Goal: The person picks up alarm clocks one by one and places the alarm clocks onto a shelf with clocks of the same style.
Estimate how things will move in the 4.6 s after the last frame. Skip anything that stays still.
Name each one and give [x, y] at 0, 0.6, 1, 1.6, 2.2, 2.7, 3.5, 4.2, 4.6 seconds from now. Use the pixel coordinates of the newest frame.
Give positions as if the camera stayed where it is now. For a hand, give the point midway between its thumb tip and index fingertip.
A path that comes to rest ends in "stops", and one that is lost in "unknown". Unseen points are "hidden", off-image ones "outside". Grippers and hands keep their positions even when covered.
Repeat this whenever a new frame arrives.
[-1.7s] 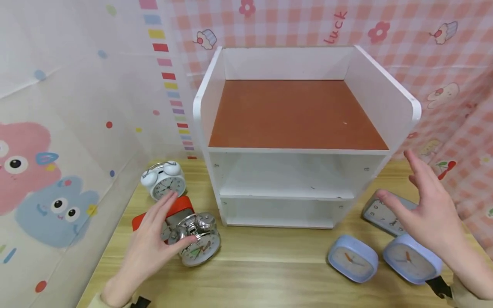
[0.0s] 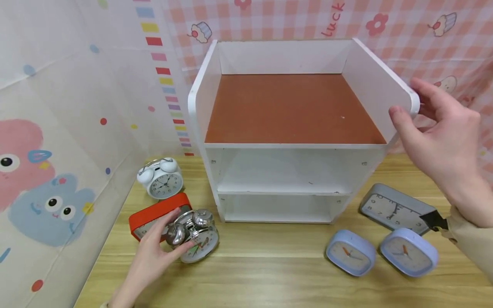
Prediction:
silver twin-bell alarm clock: [196, 235] [196, 235] [196, 236] [196, 236] [196, 238] [201, 240] [219, 230] [226, 197] [227, 153]
left hand: [190, 222] [191, 226] [191, 228] [192, 227] [192, 229] [196, 235] [213, 228] [217, 195] [211, 156]

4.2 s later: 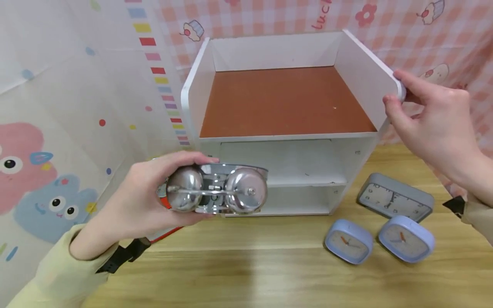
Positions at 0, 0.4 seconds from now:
silver twin-bell alarm clock: [220, 190] [218, 147]
left hand: [213, 188] [205, 151]

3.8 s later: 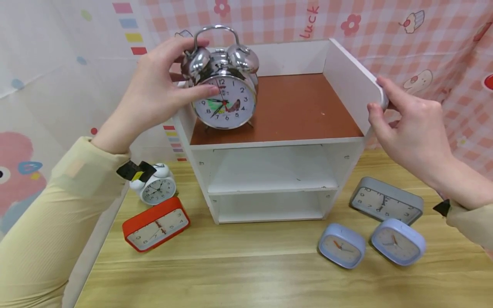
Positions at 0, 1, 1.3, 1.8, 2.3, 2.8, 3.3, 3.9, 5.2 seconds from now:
left hand: [213, 72] [213, 67] [213, 66] [213, 67] [210, 62] [201, 59] [188, 65] [161, 78] [150, 136]

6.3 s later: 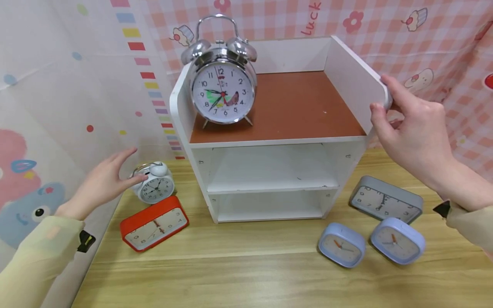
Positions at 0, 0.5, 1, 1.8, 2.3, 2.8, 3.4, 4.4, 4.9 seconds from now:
white twin-bell alarm clock: [153, 183] [153, 183] [153, 183] [153, 183] [153, 183] [153, 183] [153, 183] [151, 181] [139, 175]
left hand: [146, 163] [148, 168] [150, 169] [152, 172] [153, 174] [153, 175] [153, 176] [151, 176] [139, 171]

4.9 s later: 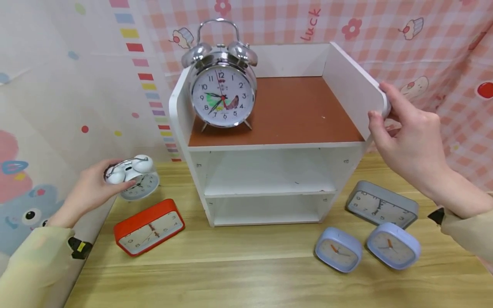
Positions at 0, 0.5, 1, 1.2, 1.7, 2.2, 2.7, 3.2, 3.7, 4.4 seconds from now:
white twin-bell alarm clock: [135, 177] [126, 173] [120, 179] [120, 182] [128, 190] [145, 197] [172, 193] [201, 192] [228, 190] [268, 187]
left hand: [135, 173] [123, 170] [117, 174] [117, 177] [124, 186] [143, 192] [171, 188] [200, 186] [225, 186] [260, 181]

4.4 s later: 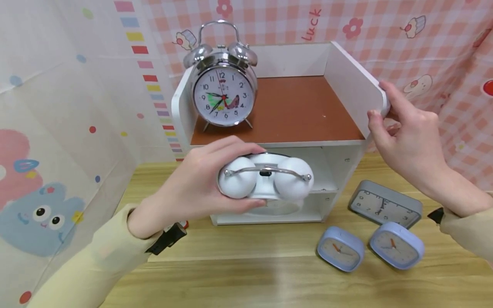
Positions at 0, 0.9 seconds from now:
white twin-bell alarm clock: [267, 184] [298, 129]
left hand: [260, 178] [291, 122]

